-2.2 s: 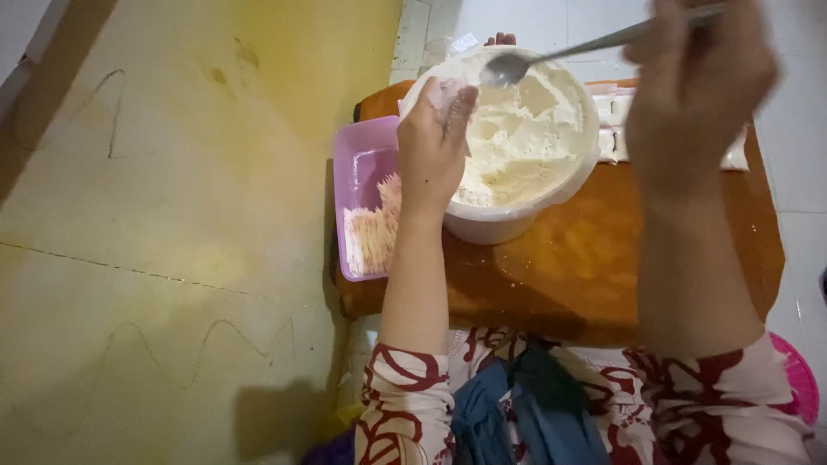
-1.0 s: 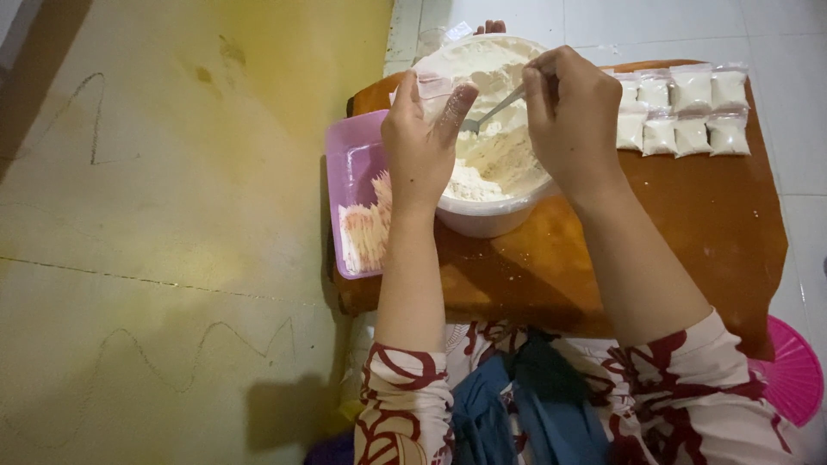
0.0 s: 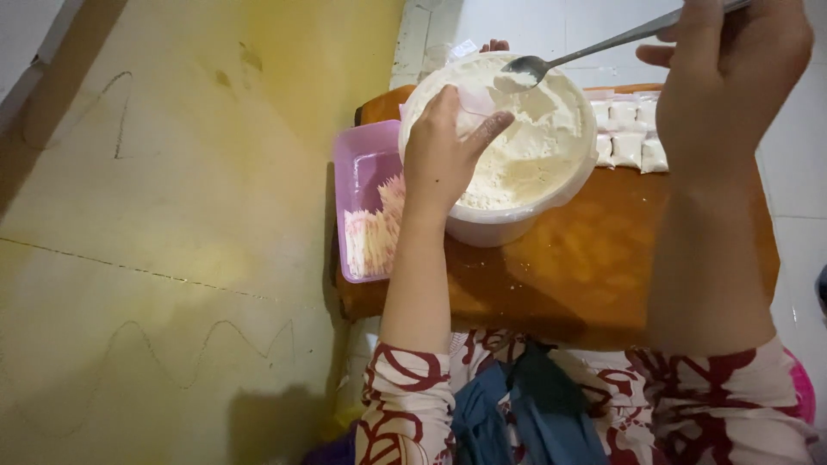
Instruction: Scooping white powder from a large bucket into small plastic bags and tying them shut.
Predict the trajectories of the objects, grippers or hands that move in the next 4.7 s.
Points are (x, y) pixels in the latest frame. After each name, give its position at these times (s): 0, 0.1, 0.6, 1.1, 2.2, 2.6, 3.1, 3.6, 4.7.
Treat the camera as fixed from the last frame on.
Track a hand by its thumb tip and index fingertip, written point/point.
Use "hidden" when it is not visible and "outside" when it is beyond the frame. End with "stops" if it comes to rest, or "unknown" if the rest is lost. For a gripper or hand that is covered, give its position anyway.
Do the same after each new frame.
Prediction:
long metal spoon: (618, 39) (609, 42) (557, 69) (534, 81) (505, 120) (520, 106) (517, 107) (575, 69) (515, 95)
small clear plastic bag: (473, 106) (476, 110) (475, 114) (471, 118) (465, 104) (459, 101) (456, 104) (465, 102) (464, 123)
left hand: (510, 113)/(464, 124) (515, 119)/(469, 128) (521, 123)/(478, 122) (504, 115)/(469, 121) (501, 105)/(463, 108) (497, 100)/(460, 112) (492, 102)/(461, 115) (502, 100)/(463, 118) (499, 114)/(471, 116)
right hand: outside outside (604, 17)/(607, 22) (564, 54)/(568, 55) (518, 103)/(518, 103) (543, 80)/(541, 83) (536, 81)/(538, 84) (630, 23)/(632, 28) (539, 70)/(547, 75)

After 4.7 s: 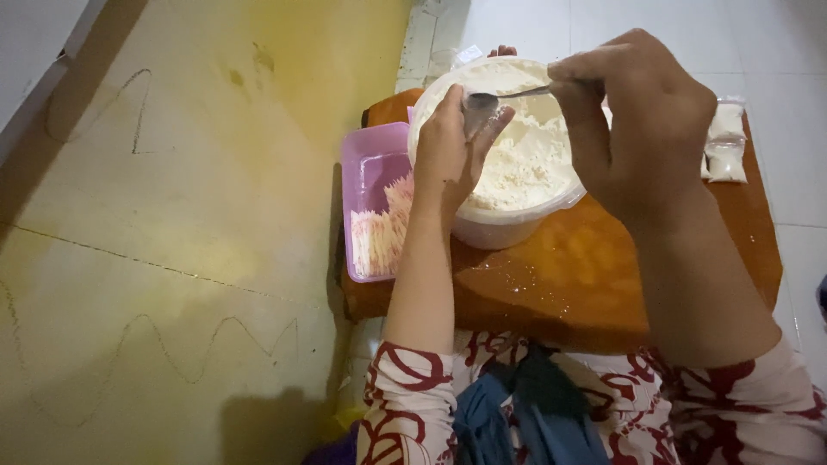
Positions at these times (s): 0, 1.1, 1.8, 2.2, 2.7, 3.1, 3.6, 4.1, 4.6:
long metal spoon: (532, 92) (518, 120) (532, 105) (584, 79) (599, 42) (541, 86) (581, 58) (550, 90) (530, 110)
small clear plastic bag: (477, 120) (471, 101) (468, 102) (477, 103) (492, 117) (480, 117) (476, 105) stops
left hand: (512, 112)/(483, 114) (511, 98)/(476, 108) (512, 98)/(478, 111) (525, 108)/(477, 114) (528, 129)/(483, 131) (525, 120)/(479, 129) (510, 107)/(483, 105) (514, 100)/(479, 112) (516, 103)/(479, 111)
right hand: (557, 68)/(565, 73) (536, 95)/(537, 93) (557, 78)/(557, 85) (633, 37)/(635, 42) outside (571, 49)/(581, 52) (643, 22)/(652, 41) (511, 104)/(518, 108) (550, 83)/(552, 89)

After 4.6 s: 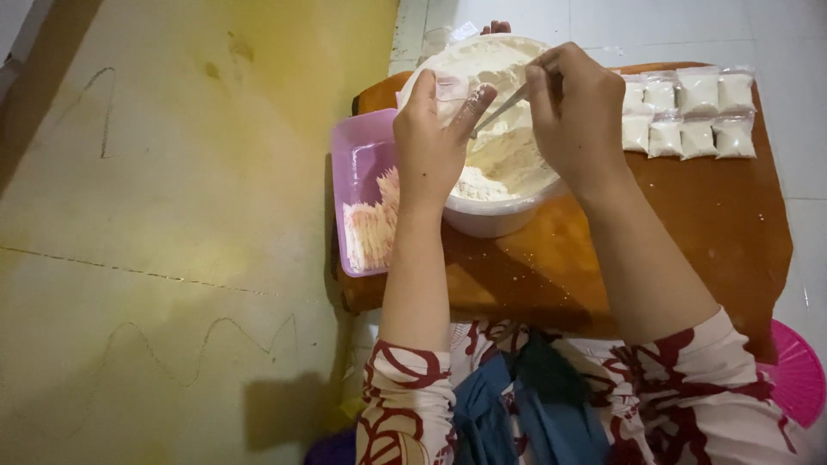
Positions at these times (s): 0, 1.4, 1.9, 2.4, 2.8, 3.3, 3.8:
long metal spoon: (514, 98) (517, 99) (514, 101) (510, 103) (495, 120) (495, 122) (515, 97)
right hand: (533, 69)/(535, 75) (539, 71)/(540, 77) (495, 97)/(500, 96) (529, 76)/(532, 80) (506, 94)/(509, 95) (506, 101)/(503, 97) (540, 67)/(540, 73)

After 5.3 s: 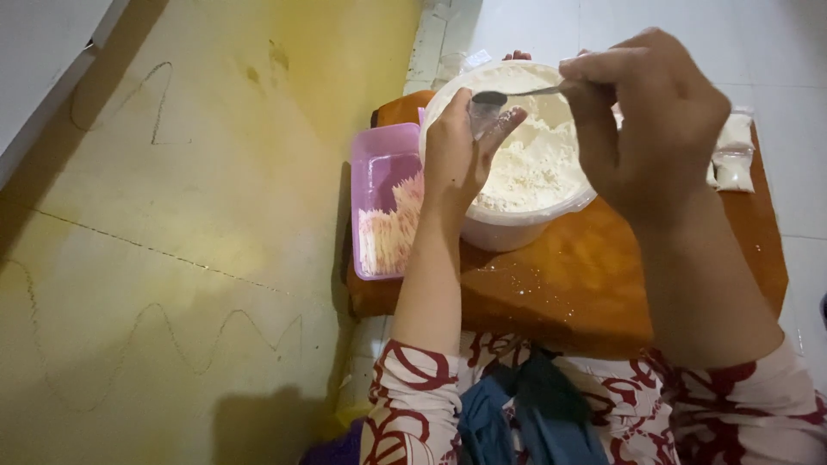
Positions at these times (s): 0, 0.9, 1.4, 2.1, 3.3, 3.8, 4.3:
long metal spoon: (540, 92) (508, 140) (534, 116) (535, 118) (630, 46) (552, 90) (553, 102)
left hand: (528, 113)/(498, 112) (520, 108)/(482, 113) (522, 107)/(487, 107) (523, 105)/(490, 104) (531, 125)/(483, 128) (528, 122)/(490, 123) (523, 113)/(484, 120)
right hand: (568, 63)/(575, 73) (517, 126)/(514, 117) (558, 89)/(560, 90) (556, 93)/(558, 93) outside/(712, 4) (587, 54)/(589, 55) (576, 72)/(574, 85)

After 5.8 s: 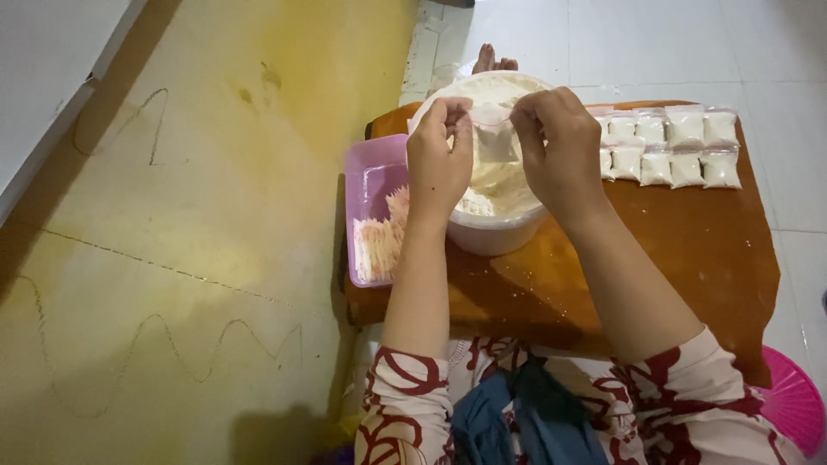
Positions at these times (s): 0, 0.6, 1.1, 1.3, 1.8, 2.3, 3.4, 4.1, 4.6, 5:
left hand: (465, 124)/(472, 107) (476, 122)/(478, 118) (474, 124)/(470, 113) (471, 124)/(467, 116) (461, 119)/(459, 118) (467, 119)/(464, 121) (487, 130)/(473, 108) (483, 132)/(477, 121) (478, 131)/(473, 118) (478, 128)/(472, 113)
right hand: (519, 109)/(516, 115) (514, 117)/(515, 118) (506, 130)/(504, 133) (509, 121)/(510, 126) (507, 114)/(506, 109) (503, 127)/(502, 107) (508, 134)/(512, 99) (503, 133)/(500, 101) (504, 138)/(509, 98) (511, 131)/(519, 101)

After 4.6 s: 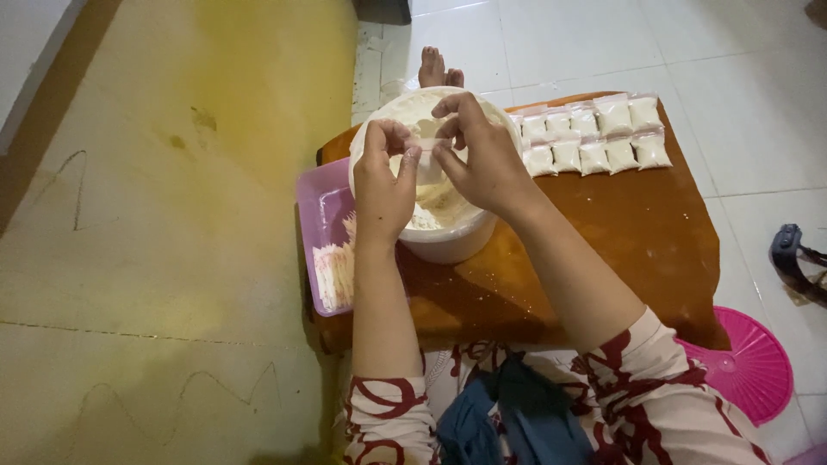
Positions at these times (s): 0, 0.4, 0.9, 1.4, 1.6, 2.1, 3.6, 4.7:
left hand: (414, 148)/(406, 137) (413, 145)/(405, 132) (415, 149)/(405, 143) (426, 152)/(410, 143) (423, 157)/(406, 153) (416, 150)/(407, 152) (403, 144)/(387, 147) (413, 152)/(399, 150)
right hand: (441, 151)/(438, 113) (446, 144)/(448, 115) (439, 151)/(440, 117) (437, 152)/(439, 125) (436, 154)/(436, 127) (438, 149)/(437, 124) (445, 144)/(441, 130) (438, 150)/(428, 128)

